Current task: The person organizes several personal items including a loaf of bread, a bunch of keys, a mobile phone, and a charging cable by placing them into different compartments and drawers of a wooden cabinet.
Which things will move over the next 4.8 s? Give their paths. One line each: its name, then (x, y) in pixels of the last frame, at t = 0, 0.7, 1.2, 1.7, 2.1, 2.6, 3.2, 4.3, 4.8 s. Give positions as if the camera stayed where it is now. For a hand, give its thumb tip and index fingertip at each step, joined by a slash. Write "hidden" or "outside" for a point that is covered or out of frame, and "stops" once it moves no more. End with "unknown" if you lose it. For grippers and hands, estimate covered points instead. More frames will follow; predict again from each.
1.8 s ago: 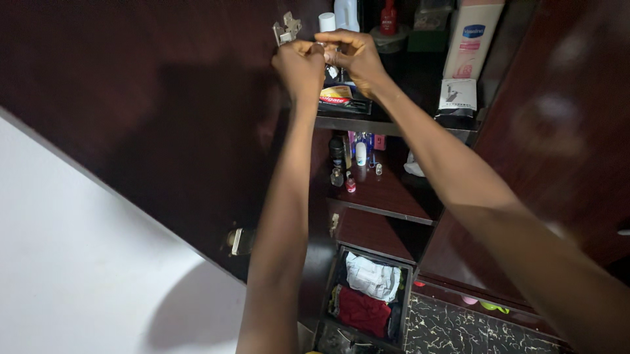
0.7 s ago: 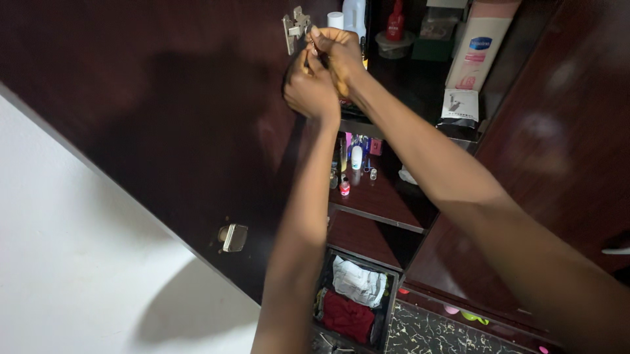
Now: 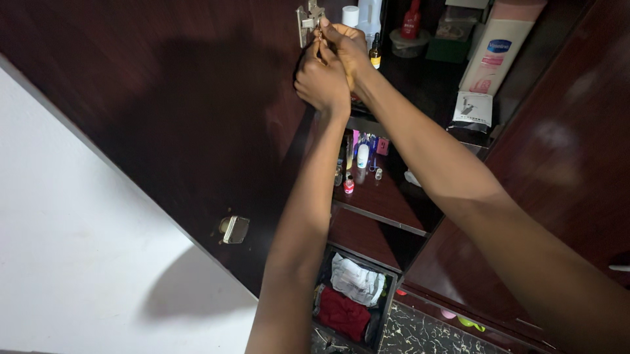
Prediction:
small keychain with dark fob: (319, 34) (322, 50) (324, 52) (324, 52) hidden hidden hidden hidden hidden
left hand: (323, 45)/(317, 42) (324, 66)/(320, 65) (377, 131)/(368, 109) (414, 195)/(408, 159) (529, 285)/(527, 240) outside outside outside outside
right hand: (324, 21)/(321, 37) (342, 34)/(335, 39) (386, 121)/(375, 108) (425, 201)/(414, 174) (543, 295)/(537, 256) outside outside unknown

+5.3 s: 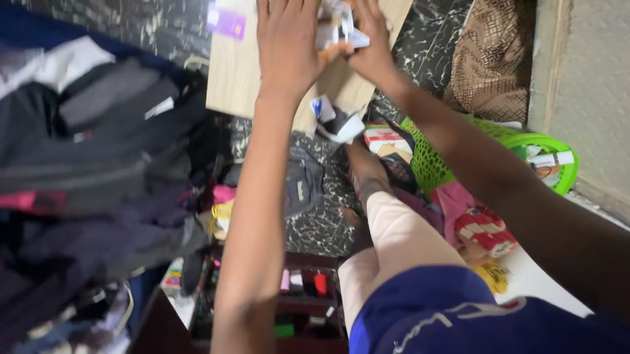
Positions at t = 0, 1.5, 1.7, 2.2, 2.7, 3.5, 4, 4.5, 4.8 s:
dark round sunglasses: (377, 48) (377, 48) (377, 48) (377, 48) (377, 48) (351, 80) (335, 92) (276, 90) (270, 87)
purple cloth: hidden outside outside outside (338, 43) (320, 158) (281, 202) (241, 213) (226, 209)
white and blue printed booklet: (335, 28) outside outside outside (389, 50) (325, 146) (298, 187) (250, 196) (235, 193)
left hand: (347, 47)/outside outside (353, 5)/outside (351, 6)/outside (347, 99)/(340, 85) (332, 180)/(325, 183) (302, 213)/(294, 219) (267, 217)/(258, 222) (253, 214)/(242, 218)
right hand: (341, 39)/(350, 10) outside outside (331, 39)/outside (399, 43)/(406, 38) (352, 79)/(353, 62) (336, 95)/(330, 77) (279, 82)/(280, 72) (278, 93)/(282, 79)

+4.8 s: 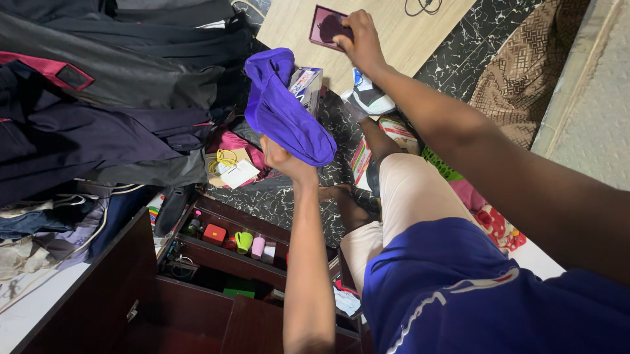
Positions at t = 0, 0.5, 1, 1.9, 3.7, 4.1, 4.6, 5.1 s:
dark round sunglasses: (333, 29) (331, 30) (365, 27) hidden outside outside hidden hidden
maroon sunglasses box tray: (334, 29) (334, 29) (334, 29) hidden outside outside (376, 53) (286, 167)
clear plastic box sleeve: (370, 97) (370, 97) (370, 97) (370, 97) (369, 82) (380, 74) (361, 72) (281, 165)
purple cloth: (283, 110) (287, 110) (279, 68) (287, 53) (288, 46) stops
white and blue printed booklet: (306, 88) (311, 94) (321, 63) (337, 47) (337, 39) stops
left hand: (305, 124)/(293, 124) (303, 121)/(289, 118) (278, 75)/(278, 72) (313, 61)/(300, 62) (359, 47)/(359, 43) (371, 38)/(375, 37) (377, 40)/(328, 56) (269, 158)/(239, 169)
right hand: (337, 38)/(346, 25) (337, 46)/(338, 19) (367, 46)/(366, 10) (384, 84)/(388, 81) (402, 12)/outside (420, 18)/outside (380, 96)/(409, 45) (315, 222)/(298, 176)

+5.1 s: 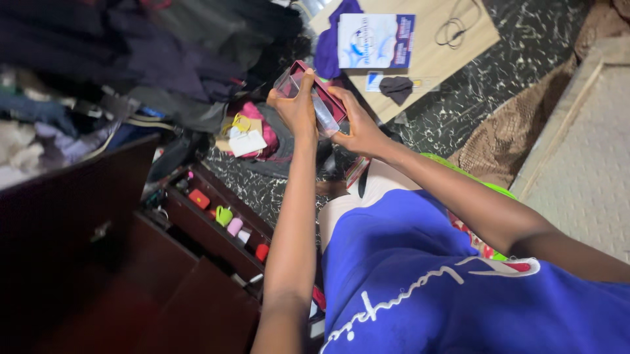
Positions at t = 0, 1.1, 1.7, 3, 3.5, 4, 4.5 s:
maroon sunglasses box tray: (317, 93) (227, 272) (241, 349) outside outside outside outside
clear plastic box sleeve: (307, 103) (227, 266) (242, 344) outside outside outside outside
left hand: (312, 71)/(278, 86) (214, 278)/(210, 270) (242, 342)/(242, 335) outside outside outside outside
right hand: (330, 135)/(330, 90) (240, 265)/(228, 257) outside/(233, 352) outside outside outside outside

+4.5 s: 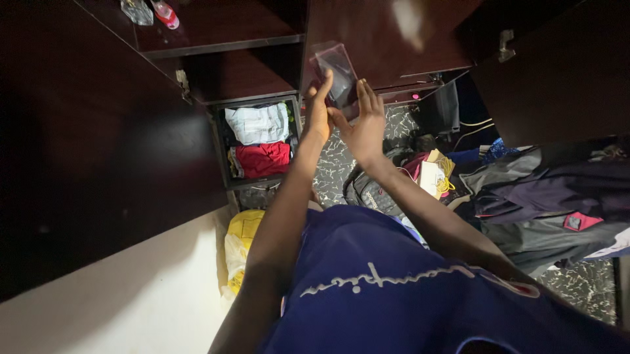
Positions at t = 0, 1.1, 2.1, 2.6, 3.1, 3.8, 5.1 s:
maroon sunglasses box tray: (336, 79) (341, 68) (335, 81) (340, 74) (342, 68) (340, 58) (301, 36)
clear plastic box sleeve: (336, 76) (341, 64) (336, 81) (341, 74) (344, 68) (341, 58) (302, 35)
left hand: (328, 74)/(329, 70) (335, 53)/(339, 46) (301, 52)/(333, 53) (309, 40)/(333, 38) (309, 32)/(337, 34) (302, 20)/(340, 22) (263, 7)/(296, 14)
right hand: (331, 110)/(362, 81) (365, 73)/(369, 45) (328, 58)/(330, 28) (344, 49)/(343, 24) (346, 41)/(345, 14) (361, 22)/outside (316, 95)/(319, 54)

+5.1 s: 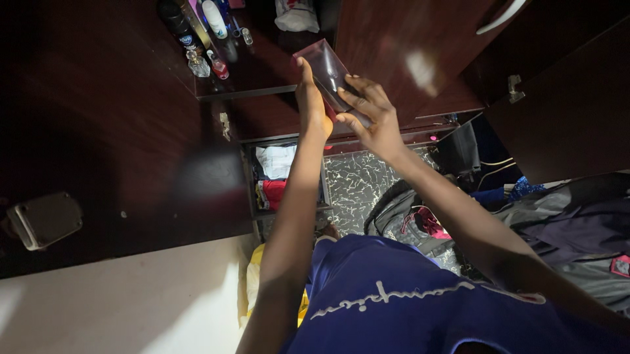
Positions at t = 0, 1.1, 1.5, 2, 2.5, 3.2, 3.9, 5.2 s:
maroon sunglasses box tray: (326, 79) (300, 87) (285, 115) (274, 136) (270, 135) (287, 85) (304, 52) hidden
clear plastic box sleeve: (327, 78) (300, 86) (285, 114) (274, 135) (270, 134) (286, 84) (304, 51) hidden
left hand: (297, 60)/(322, 64) (285, 74)/(292, 73) (268, 110)/(274, 110) (272, 131)/(270, 129) (278, 148)/(265, 146) (291, 98)/(281, 101) (301, 79)/(290, 55) (494, 214)/(505, 206)
right hand: (337, 121)/(340, 89) (326, 98)/(326, 91) (292, 144)/(305, 104) (274, 159)/(282, 145) (268, 152)/(275, 147) (295, 122)/(312, 90) (317, 92)/(315, 67) (496, 225)/(507, 213)

